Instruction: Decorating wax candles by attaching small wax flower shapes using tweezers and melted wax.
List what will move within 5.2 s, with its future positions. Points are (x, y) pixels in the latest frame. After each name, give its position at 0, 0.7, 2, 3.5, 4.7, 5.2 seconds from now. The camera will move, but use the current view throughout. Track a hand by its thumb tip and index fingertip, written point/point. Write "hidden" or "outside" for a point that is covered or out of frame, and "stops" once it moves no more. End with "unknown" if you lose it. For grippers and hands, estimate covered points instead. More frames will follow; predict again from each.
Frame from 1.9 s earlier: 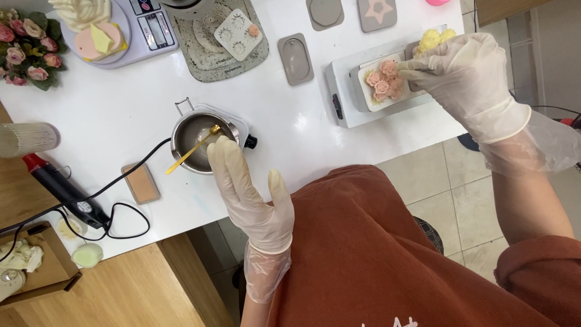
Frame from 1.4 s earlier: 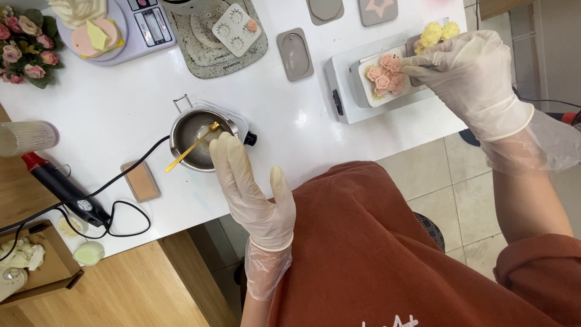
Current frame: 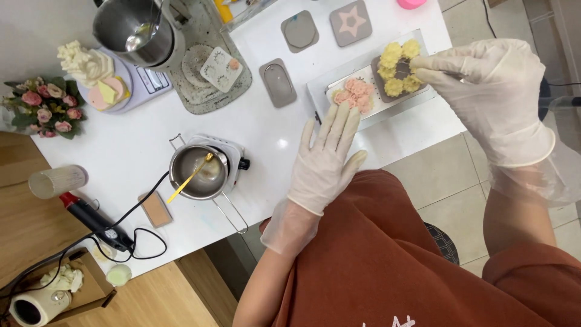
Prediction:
metal tweezers: (436, 72) (463, 80) (473, 83) (474, 93) (263, 76) (261, 62)
left hand: (362, 153)/(353, 111) (366, 139)/(355, 97) (363, 135)/(347, 94) (347, 134)/(322, 96) (280, 198)/(272, 181) (279, 195)/(273, 177)
right hand: (415, 73)/(422, 61) (444, 78)/(451, 68) (454, 81)/(461, 69) (454, 91)/(463, 78) (257, 77)/(257, 68) (254, 58)/(257, 56)

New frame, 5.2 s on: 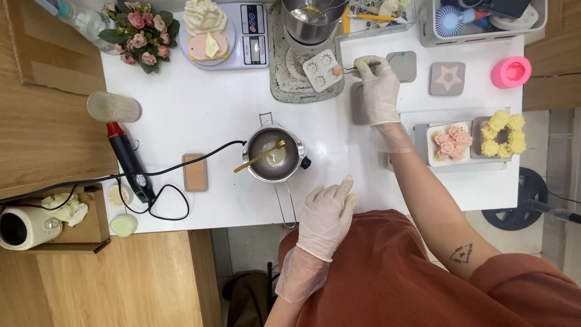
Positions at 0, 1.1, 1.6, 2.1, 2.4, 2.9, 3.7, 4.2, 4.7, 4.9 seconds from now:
metal tweezers: (361, 68) (370, 57) (361, 52) (361, 51) (361, 54) (362, 49) (356, 49) (354, 55) stops
small pink wax flower: (337, 70) (337, 70) (337, 70) (337, 70) (337, 70) (337, 70) (340, 50) stops
left hand: (354, 197)/(350, 178) (357, 115)/(357, 112) (334, 75)/(328, 68) (337, 72)/(335, 67) stops
right hand: (359, 62)/(359, 62) (362, 56)/(365, 52) (354, 53)/(355, 44) (354, 51)/(355, 44) (355, 52)/(355, 46) (355, 50)/(355, 44) (350, 51)/(349, 42) (348, 57)/(348, 50) (348, 58)/(344, 55) (347, 57)/(344, 53)

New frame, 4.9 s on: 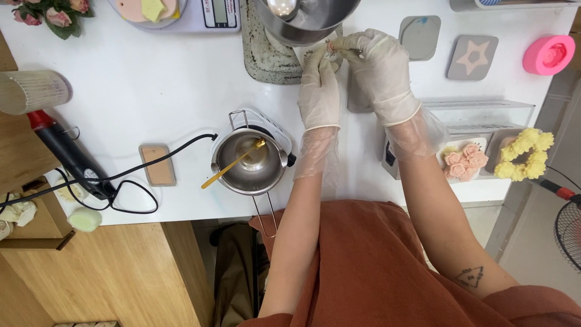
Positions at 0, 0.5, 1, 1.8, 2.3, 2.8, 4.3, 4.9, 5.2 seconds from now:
metal tweezers: (350, 51) (362, 55) (302, 152) (241, 184) (240, 183) (241, 182) (241, 181) (237, 191) (245, 186)
small pink wax flower: (330, 45) (333, 50) (273, 142) (237, 178) (236, 176) (236, 174) (237, 174) (231, 182) (234, 179)
left hand: (325, 62)/(323, 46) (330, 81)/(326, 62) (302, 223)/(296, 196) (229, 280)/(219, 261) (227, 281)/(218, 260) (226, 284)/(217, 266) (226, 283)/(215, 263) (228, 282)/(217, 260) (238, 276)/(231, 253)
right hand: (341, 51)/(336, 43) (351, 57)/(352, 46) (296, 153)/(294, 140) (235, 189)/(229, 187) (235, 186)/(229, 182) (236, 186)/(229, 181) (237, 185)/(230, 182) (229, 194)/(222, 192) (239, 191)/(233, 190)

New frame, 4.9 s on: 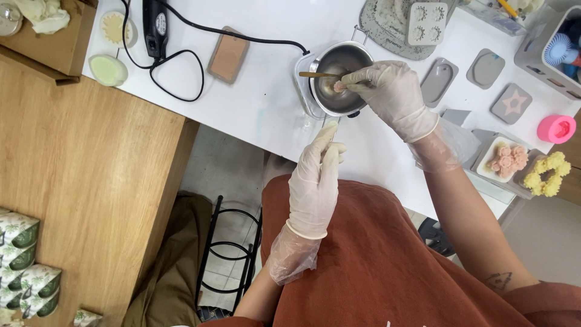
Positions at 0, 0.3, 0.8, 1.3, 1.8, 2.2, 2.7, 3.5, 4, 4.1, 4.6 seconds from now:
metal tweezers: (360, 84) (371, 81) outside (563, 139) (556, 137) (553, 135) (550, 132) (564, 139) outside outside outside
small pink wax flower: (339, 87) (347, 83) (541, 110) (529, 126) (521, 124) (518, 123) (514, 124) (530, 129) stops
left hand: (336, 151)/(334, 124) (347, 149)/(351, 124) (434, 147)/(438, 121) (475, 148)/(479, 122) (471, 145)/(475, 120) (470, 144)/(473, 119) (471, 143)/(469, 118) (494, 145)/(531, 118) (488, 144)/(525, 119) (489, 144)/(526, 120) (493, 153)/(526, 122)
right hand: (347, 86)/(342, 81) (362, 85)/(357, 81) (566, 121)/(572, 108) (551, 136)/(558, 124) (544, 136)/(552, 122) (542, 133)/(549, 121) (537, 133)/(543, 121) (551, 137)/(558, 125) outside outside outside

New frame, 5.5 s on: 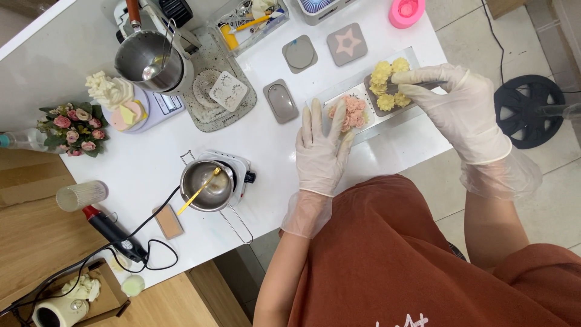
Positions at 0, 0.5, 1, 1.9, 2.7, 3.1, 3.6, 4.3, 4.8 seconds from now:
metal tweezers: (418, 84) (418, 86) (418, 86) (337, 128) (302, 93) (277, 100) stops
left hand: (353, 135)/(342, 103) (351, 136)/(339, 104) (351, 135)/(339, 103) outside/(194, 297) (195, 288)/(184, 252) (250, 244)/(244, 223) (356, 155)/(331, 128) (368, 148)/(351, 141) (365, 148)/(351, 144)
right hand: (400, 89)/(403, 75) (401, 91)/(403, 78) (404, 91)/(408, 77) (313, 135)/(304, 143) (284, 108)/(295, 106) (259, 127)/(262, 114) (377, 143)/(389, 135) (359, 159)/(378, 154) (357, 157)/(377, 145)

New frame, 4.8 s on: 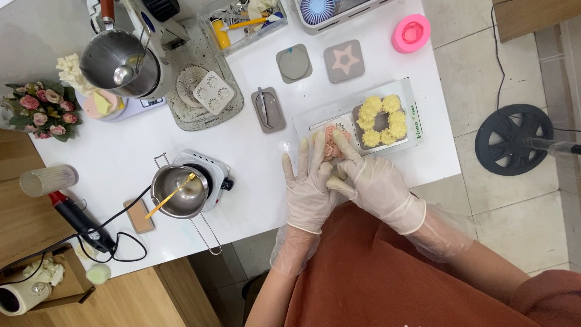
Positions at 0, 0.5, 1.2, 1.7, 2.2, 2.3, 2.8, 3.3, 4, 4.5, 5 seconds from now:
left hand: (340, 173)/(328, 168) (340, 173)/(328, 167) (339, 174)/(329, 165) (339, 174)/(329, 164) (340, 175)/(328, 161) (339, 170)/(328, 150) (345, 175)/(309, 127) (352, 170)/(317, 127) (350, 162)/(328, 129) (349, 167)/(336, 135) (347, 165)/(331, 130)
right hand: (329, 185)/(350, 176) (329, 182)/(352, 174) (331, 180)/(354, 174) (331, 181)/(355, 174) (332, 186)/(352, 177) (339, 184)/(358, 175) (377, 177)/(389, 161) (362, 184)/(370, 169) (361, 180)/(369, 164) (361, 179)/(368, 163) (350, 178)/(369, 173)

